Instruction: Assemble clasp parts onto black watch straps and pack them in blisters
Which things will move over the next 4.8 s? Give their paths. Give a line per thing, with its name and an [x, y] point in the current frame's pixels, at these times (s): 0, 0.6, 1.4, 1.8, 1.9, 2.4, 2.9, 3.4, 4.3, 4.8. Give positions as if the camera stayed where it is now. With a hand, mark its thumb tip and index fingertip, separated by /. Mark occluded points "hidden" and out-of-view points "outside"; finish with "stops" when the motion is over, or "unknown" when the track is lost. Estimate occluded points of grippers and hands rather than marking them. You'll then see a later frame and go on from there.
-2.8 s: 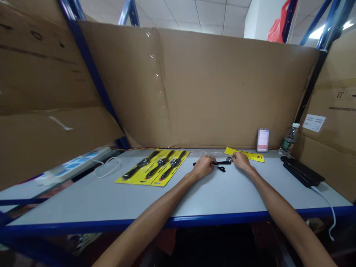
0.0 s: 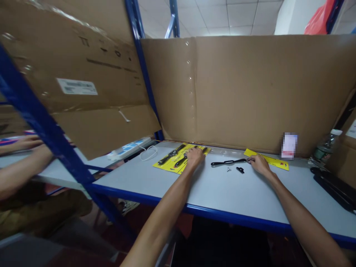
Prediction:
yellow backing card with white reverse: [192, 159] [195, 159] [201, 147] [193, 140] [194, 143] [207, 149] [211, 153] [214, 154] stops
clear plastic blister: [194, 157] [196, 158] [201, 146] hidden hidden hidden hidden hidden hidden hidden
left hand: [204, 155]/[199, 152] [207, 152]/[200, 150] [206, 143]/[201, 148] [189, 126]/[192, 135] [188, 130]/[192, 138] [203, 142]/[205, 145] [210, 144]/[212, 148] [208, 141]/[219, 143] [210, 143]/[221, 145] [209, 144]/[220, 146]
right hand: [252, 161]/[247, 161] [252, 161]/[248, 160] [252, 161]/[248, 160] [252, 161]/[248, 160] [252, 161]/[248, 160] [236, 156]/[233, 157] [227, 168]/[221, 166] [224, 170]/[219, 170] stops

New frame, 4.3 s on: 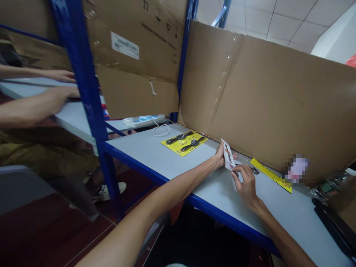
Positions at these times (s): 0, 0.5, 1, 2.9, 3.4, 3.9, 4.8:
clear plastic blister: hidden hidden hidden hidden hidden [209, 138] [216, 136]
left hand: [222, 141]/[231, 147] [220, 142]/[229, 148] [219, 142]/[226, 147] [215, 139]/[220, 139] unknown
right hand: [233, 171]/[232, 173] [233, 171]/[230, 171] [235, 171]/[233, 172] [235, 175]/[229, 176] [242, 175]/[234, 173] [240, 163]/[239, 169] [236, 165]/[234, 168]

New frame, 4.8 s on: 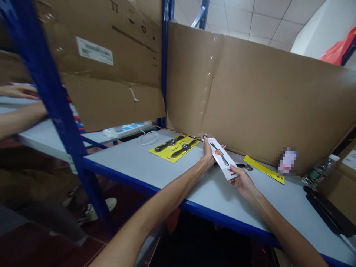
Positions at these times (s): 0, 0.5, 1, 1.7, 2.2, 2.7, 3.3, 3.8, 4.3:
black two-handled strap-like tool: hidden hidden hidden [223, 157] [232, 164] [245, 163] [245, 163] [246, 163] [250, 161]
yellow backing card with white reverse: [222, 157] [220, 167] [276, 164] [268, 179] stops
clear plastic blister: [207, 138] hidden hidden [222, 156] [232, 160] [200, 145] [202, 142] [202, 134] [183, 117]
right hand: [229, 164]/[227, 167] [232, 177]/[233, 186] [292, 188]/[287, 186] [229, 158]/[225, 155] [235, 154]/[233, 158] [246, 155]/[245, 157] [246, 155]/[245, 159] [246, 156]/[245, 158] [252, 156]/[251, 157]

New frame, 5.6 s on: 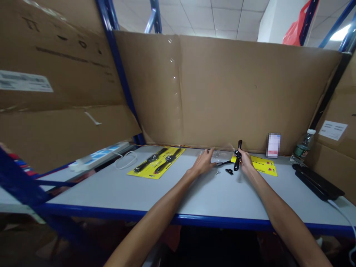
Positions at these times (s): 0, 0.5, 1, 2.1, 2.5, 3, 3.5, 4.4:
black two-handled strap-like tool: [238, 155] [239, 155] [238, 155] [226, 152] stops
clear plastic blister: [217, 151] [195, 140] [208, 153] stops
left hand: [216, 163]/[215, 149] [195, 146]/[195, 146] [214, 154]/[213, 153] [227, 154]/[224, 163] [222, 157]/[223, 161] stops
right hand: [237, 148]/[237, 151] [238, 148]/[237, 152] [237, 148]/[237, 152] [226, 147]/[227, 154] [221, 153]/[225, 159] [223, 154]/[227, 158] stops

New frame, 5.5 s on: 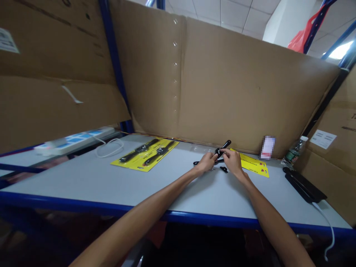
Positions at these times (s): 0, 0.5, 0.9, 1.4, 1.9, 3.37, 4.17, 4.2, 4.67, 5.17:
right hand: [224, 154]/[218, 151] [223, 155]/[216, 153] [223, 155]/[216, 153] [223, 156]/[216, 155] [224, 154]/[218, 154] [219, 152]/[221, 159] [220, 156]/[221, 154] [220, 156]/[221, 154] [223, 163]/[222, 160] [224, 153]/[223, 155]

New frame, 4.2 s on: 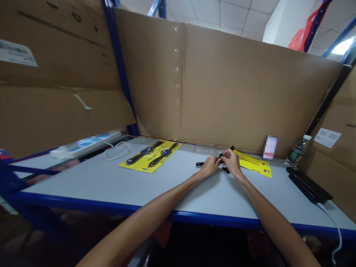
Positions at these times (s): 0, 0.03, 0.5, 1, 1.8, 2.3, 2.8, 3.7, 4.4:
black two-handled strap-like tool: [221, 156] [221, 157] [219, 153] [221, 153] [221, 153] [216, 151] [222, 153] [226, 155] [225, 153]
small square metal blade: hidden hidden hidden hidden [222, 158] [226, 167] stops
left hand: [220, 159]/[219, 166] [220, 159]/[219, 166] [217, 156]/[218, 163] [222, 155]/[218, 161] [220, 152]/[218, 160] [217, 151]/[214, 158] [222, 155]/[218, 162] [225, 152]/[221, 165] [223, 149]/[219, 163]
right hand: [222, 157]/[223, 155] [222, 157]/[223, 155] [226, 163]/[224, 161] [226, 154]/[225, 156] [223, 153]/[224, 156] [228, 164]/[232, 166] [227, 157]/[228, 158] [221, 156]/[224, 159] [220, 154]/[224, 156]

